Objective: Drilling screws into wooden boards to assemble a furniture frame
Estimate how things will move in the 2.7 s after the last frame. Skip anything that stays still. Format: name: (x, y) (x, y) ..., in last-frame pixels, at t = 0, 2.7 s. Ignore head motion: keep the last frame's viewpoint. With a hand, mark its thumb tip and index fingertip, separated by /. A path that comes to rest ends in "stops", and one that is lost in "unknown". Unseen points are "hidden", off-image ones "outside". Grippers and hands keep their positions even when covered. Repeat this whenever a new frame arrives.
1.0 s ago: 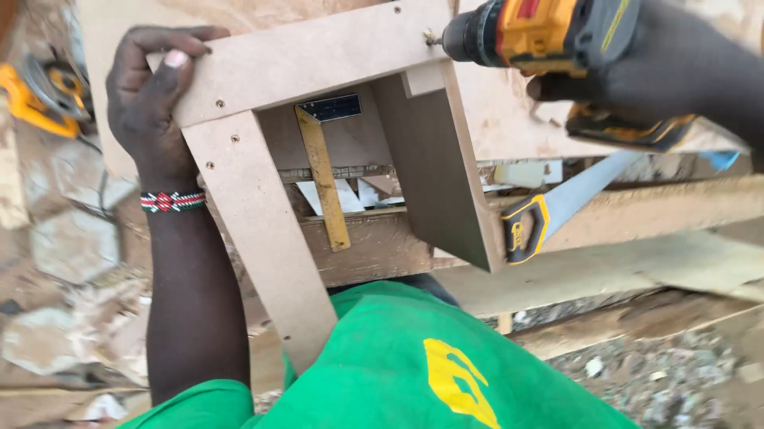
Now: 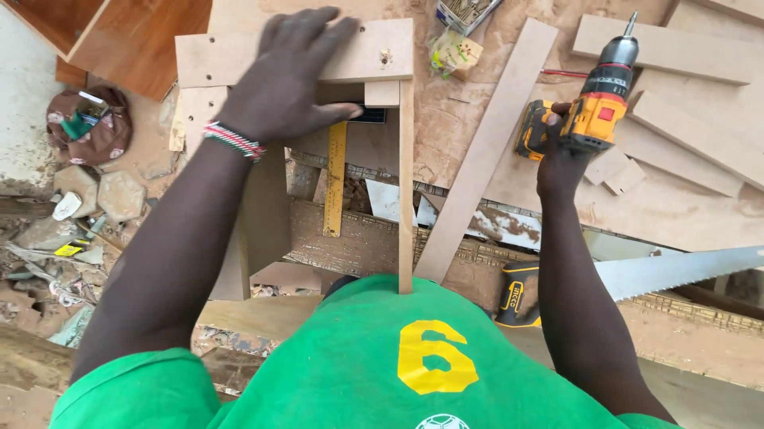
yellow try square with black handle: (335, 167) (332, 134)
wooden box frame: (298, 137) (307, 107)
left hand: (360, 113)/(355, 20) outside/(302, 27)
right hand: (554, 114)/(562, 109) (348, 167)/(352, 154)

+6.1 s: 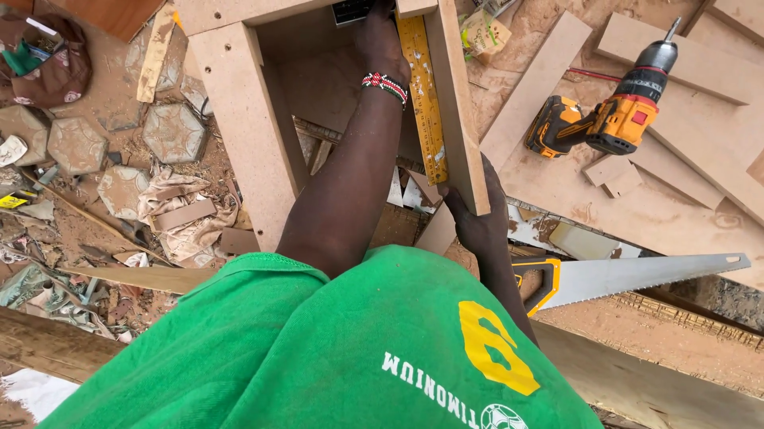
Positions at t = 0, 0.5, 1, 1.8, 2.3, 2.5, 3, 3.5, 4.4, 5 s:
yellow try square with black handle: (423, 91) (422, 93) (423, 91) (426, 95) (426, 96) (425, 99) (420, 98) (418, 97) (416, 93) (423, 58)
wooden box frame: (337, 95) (338, 95) (337, 94) (340, 96) (342, 95) (339, 98) (335, 71) stops
left hand: outside/(388, 17) (392, 1)/(390, 22) (387, 9)/(384, 29) (391, 5)/(390, 28) outside/(395, 19) outside/(394, 20) outside/(393, 8) outside outside outside
right hand: (445, 187)/(471, 150) (451, 192)/(472, 151) (452, 195)/(470, 153) (455, 198)/(466, 159) (450, 195)/(472, 147) (460, 212)/(471, 153) (470, 74)/(479, 64) (508, 21)/(511, 21) outside (446, 119)/(433, 105)

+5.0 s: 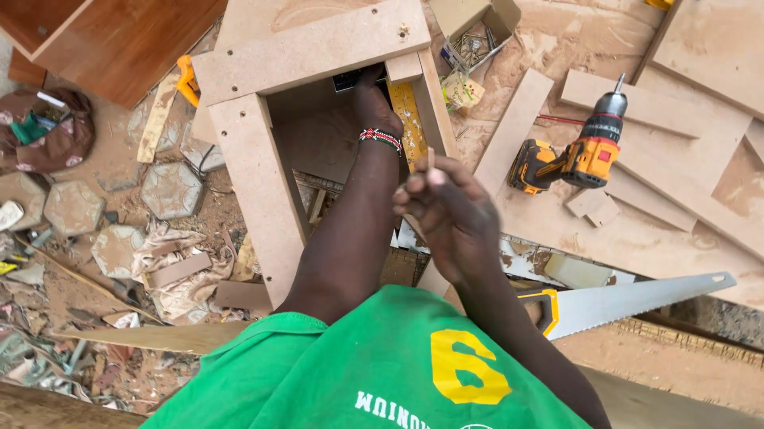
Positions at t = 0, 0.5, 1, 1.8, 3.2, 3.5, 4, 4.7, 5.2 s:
yellow try square with black handle: (408, 119) (406, 96) (399, 94) (403, 100) (401, 108) (399, 107) (402, 100) (416, 143) (423, 142)
small metal screw: (430, 158) (428, 96) (420, 91) (422, 98) hidden hidden hidden (431, 92) (431, 92)
left hand: (383, 62)/(377, 55) (389, 58)/(395, 68) (387, 62)/(403, 91) (383, 78)/(402, 99) (383, 70)/(410, 114) (381, 73)/(394, 121) (390, 68)/(406, 109) (390, 63)/(395, 63) (392, 61)/(397, 58)
right hand: (435, 175)/(423, 164) (424, 109)/(417, 113) (419, 101)/(412, 103) (423, 111)/(416, 103) (424, 107)/(399, 91) (418, 106)/(395, 91) (402, 109)/(388, 113) (460, 256)/(477, 225) (456, 243)/(465, 218)

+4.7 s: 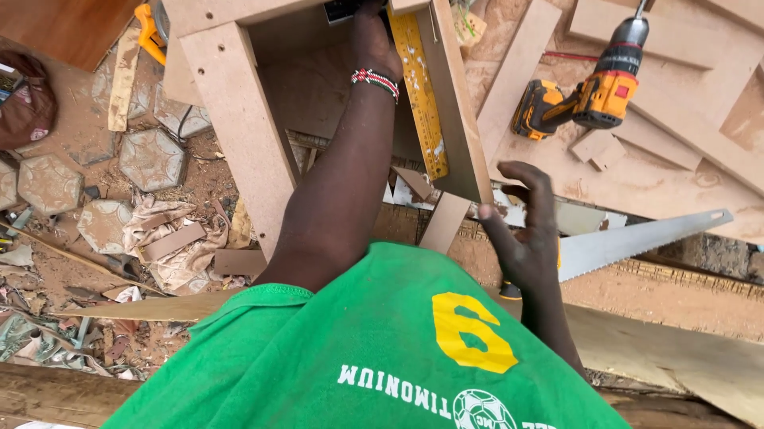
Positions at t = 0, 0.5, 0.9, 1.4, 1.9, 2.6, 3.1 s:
yellow try square with black handle: (419, 88) (426, 86) (423, 88) (421, 90) (420, 90) (415, 67) (420, 77)
right hand: (483, 206)/(500, 172) (473, 194)/(479, 166) (474, 194)/(477, 169) (474, 196)/(474, 171) (450, 140)/(485, 80) (429, 69)/(470, 3) (417, 40)/(436, 13)

